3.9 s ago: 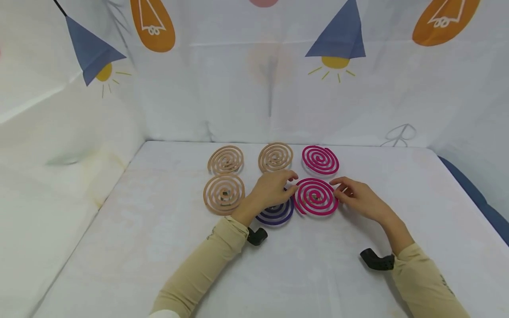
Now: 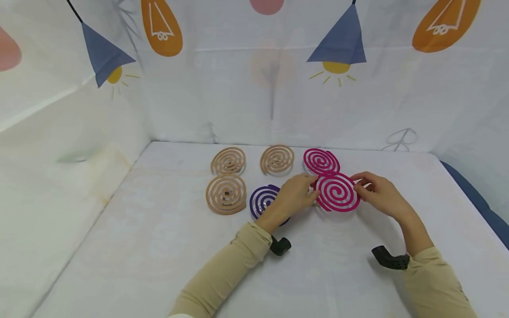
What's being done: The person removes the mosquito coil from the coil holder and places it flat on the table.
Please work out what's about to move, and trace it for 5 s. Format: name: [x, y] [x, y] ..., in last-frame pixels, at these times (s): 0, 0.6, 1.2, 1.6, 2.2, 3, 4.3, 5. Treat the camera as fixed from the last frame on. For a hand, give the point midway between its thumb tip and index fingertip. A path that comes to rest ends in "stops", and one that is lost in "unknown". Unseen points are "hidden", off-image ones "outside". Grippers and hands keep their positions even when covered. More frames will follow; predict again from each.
magenta mosquito coil: [337, 192] [345, 193] [353, 194] [353, 194] [355, 196] [353, 198] [351, 201] [350, 202]
left hand: [321, 186] [328, 189] [335, 194] [337, 192] [336, 196] [336, 200] stops
right hand: [357, 185] [363, 184] [369, 186] [370, 187] [372, 188] [370, 191] stops

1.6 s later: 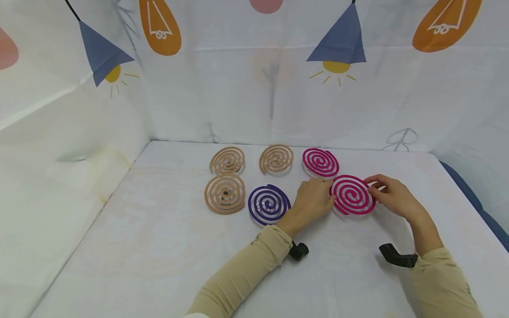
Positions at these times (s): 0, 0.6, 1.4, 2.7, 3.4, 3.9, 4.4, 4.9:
magenta mosquito coil: [352, 194] [353, 196] [351, 198] [347, 202] [344, 202] [345, 203] stops
left hand: [336, 192] [336, 197] [335, 200] [335, 205] [336, 203] [337, 201] [338, 200] [343, 199]

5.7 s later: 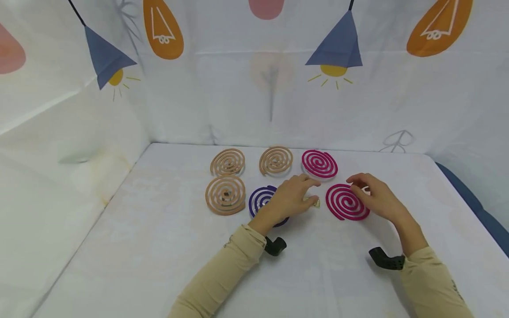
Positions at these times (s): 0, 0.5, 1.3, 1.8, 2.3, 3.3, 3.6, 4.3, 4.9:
left hand: [322, 193] [314, 191] [299, 188] [290, 186] [279, 182] [262, 186] [260, 189] [259, 193] [259, 193]
right hand: [354, 186] [346, 188] [334, 191] [329, 193] [321, 198] [300, 209] [296, 212] [289, 212] [290, 209]

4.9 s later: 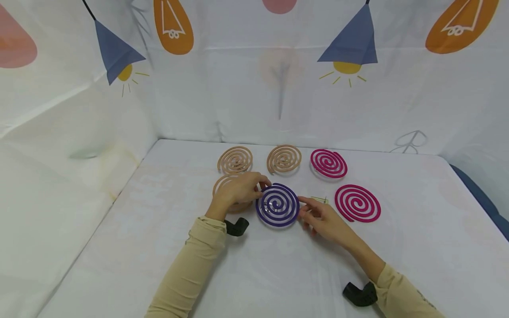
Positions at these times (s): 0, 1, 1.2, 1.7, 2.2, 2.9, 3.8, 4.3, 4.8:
purple mosquito coil: [278, 205] [278, 204] [278, 203] [279, 200] [283, 196] [290, 195] [299, 194] [305, 195] [310, 195]
left hand: [267, 192] [268, 191] [268, 190] [268, 187] [272, 182] [277, 181] [285, 184] [289, 185] [294, 186]
right hand: [299, 209] [299, 208] [299, 208] [300, 206] [304, 201] [310, 195] [318, 191] [323, 190] [327, 188]

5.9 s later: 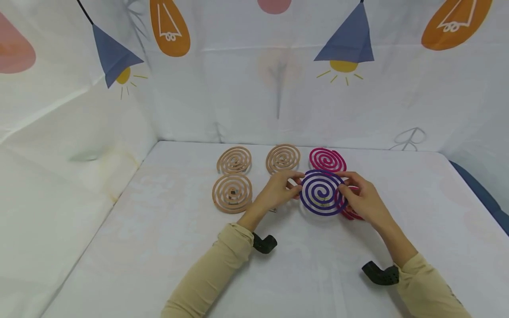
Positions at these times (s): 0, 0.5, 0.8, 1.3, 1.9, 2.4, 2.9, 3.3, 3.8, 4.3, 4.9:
purple mosquito coil: [323, 193] [331, 191] [338, 190] [347, 191] [355, 194] [357, 194] [357, 194] stops
left hand: [306, 183] [313, 181] [319, 181] [328, 183] [338, 183] [340, 186] [340, 186] [340, 188] [340, 189] [339, 192] [338, 196]
right hand: [341, 181] [348, 178] [355, 178] [362, 180] [376, 180] [376, 182] [376, 183] [376, 184] [375, 185] [374, 189] [374, 190]

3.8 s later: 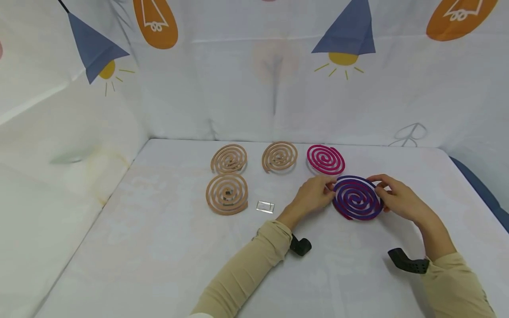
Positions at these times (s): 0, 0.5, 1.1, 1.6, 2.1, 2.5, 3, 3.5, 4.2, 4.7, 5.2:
left hand: [339, 189] [338, 192] [338, 196] [338, 193] [330, 173] [321, 157] [314, 157] stops
right hand: [376, 184] [374, 188] [374, 189] [374, 190] [374, 184] [365, 163] [356, 163] [352, 168] [349, 166] [351, 164] [351, 160]

